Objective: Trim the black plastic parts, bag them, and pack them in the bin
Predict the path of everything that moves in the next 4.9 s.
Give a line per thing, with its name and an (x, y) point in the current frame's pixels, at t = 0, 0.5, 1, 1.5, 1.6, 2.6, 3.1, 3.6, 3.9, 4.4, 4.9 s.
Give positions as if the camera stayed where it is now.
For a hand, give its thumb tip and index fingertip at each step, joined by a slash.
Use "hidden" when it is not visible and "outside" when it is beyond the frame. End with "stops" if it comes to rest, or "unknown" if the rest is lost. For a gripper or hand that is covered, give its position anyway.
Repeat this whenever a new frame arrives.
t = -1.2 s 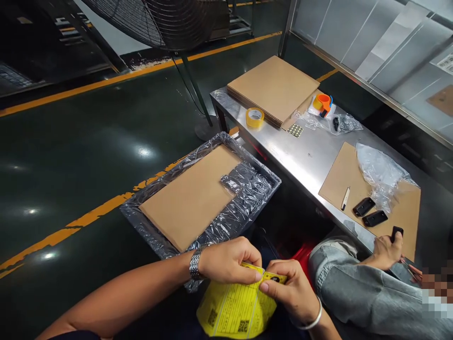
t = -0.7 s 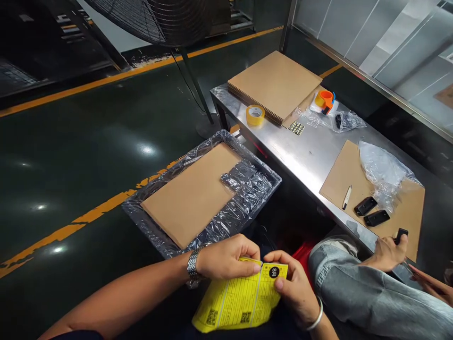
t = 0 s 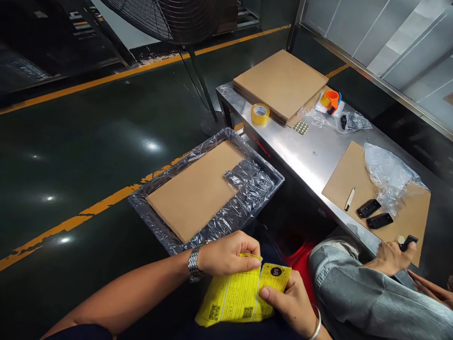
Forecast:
strip of yellow labels: (230, 297) (230, 299) (228, 301) (227, 300) (227, 301) (227, 292) (230, 283) (238, 275) (237, 281) (258, 270) (242, 282)
single yellow label: hidden hidden (276, 300) (281, 312) (282, 316) (288, 311) (299, 283) (272, 277) (269, 278) (287, 278) (281, 279)
left hand: (263, 267)/(254, 271) (263, 271)/(253, 273) (264, 273)/(253, 275) (262, 271)/(253, 272) (262, 270)/(252, 272) (259, 258)/(251, 262) (260, 248)/(254, 255) (270, 239)/(260, 254) (269, 260)/(264, 260) (269, 253)/(270, 243) (262, 259)/(263, 263)
right hand: (262, 293)/(261, 296) (262, 300)/(263, 312) (261, 314)/(257, 298) (261, 310)/(257, 322) (262, 314)/(256, 319) (262, 309)/(263, 318) (282, 279)/(282, 287) (262, 281)/(268, 296) (263, 281)/(265, 295) (281, 257)/(279, 259) (276, 263)/(276, 238)

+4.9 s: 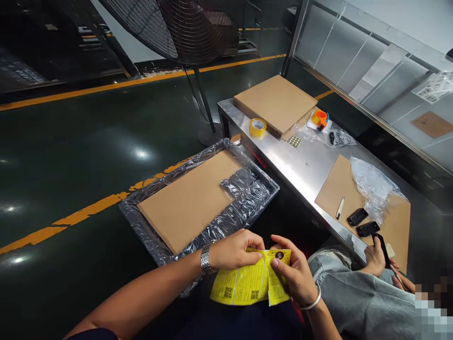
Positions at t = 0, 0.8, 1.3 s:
strip of yellow labels: (242, 281) (236, 293) (233, 296)
single yellow label: (279, 278) (270, 291) (266, 293)
left hand: (261, 258)/(261, 263) (263, 267)/(262, 274) (261, 270)/(260, 276)
right hand: (274, 262)/(273, 240) (268, 273)/(268, 276) (269, 277)/(264, 281)

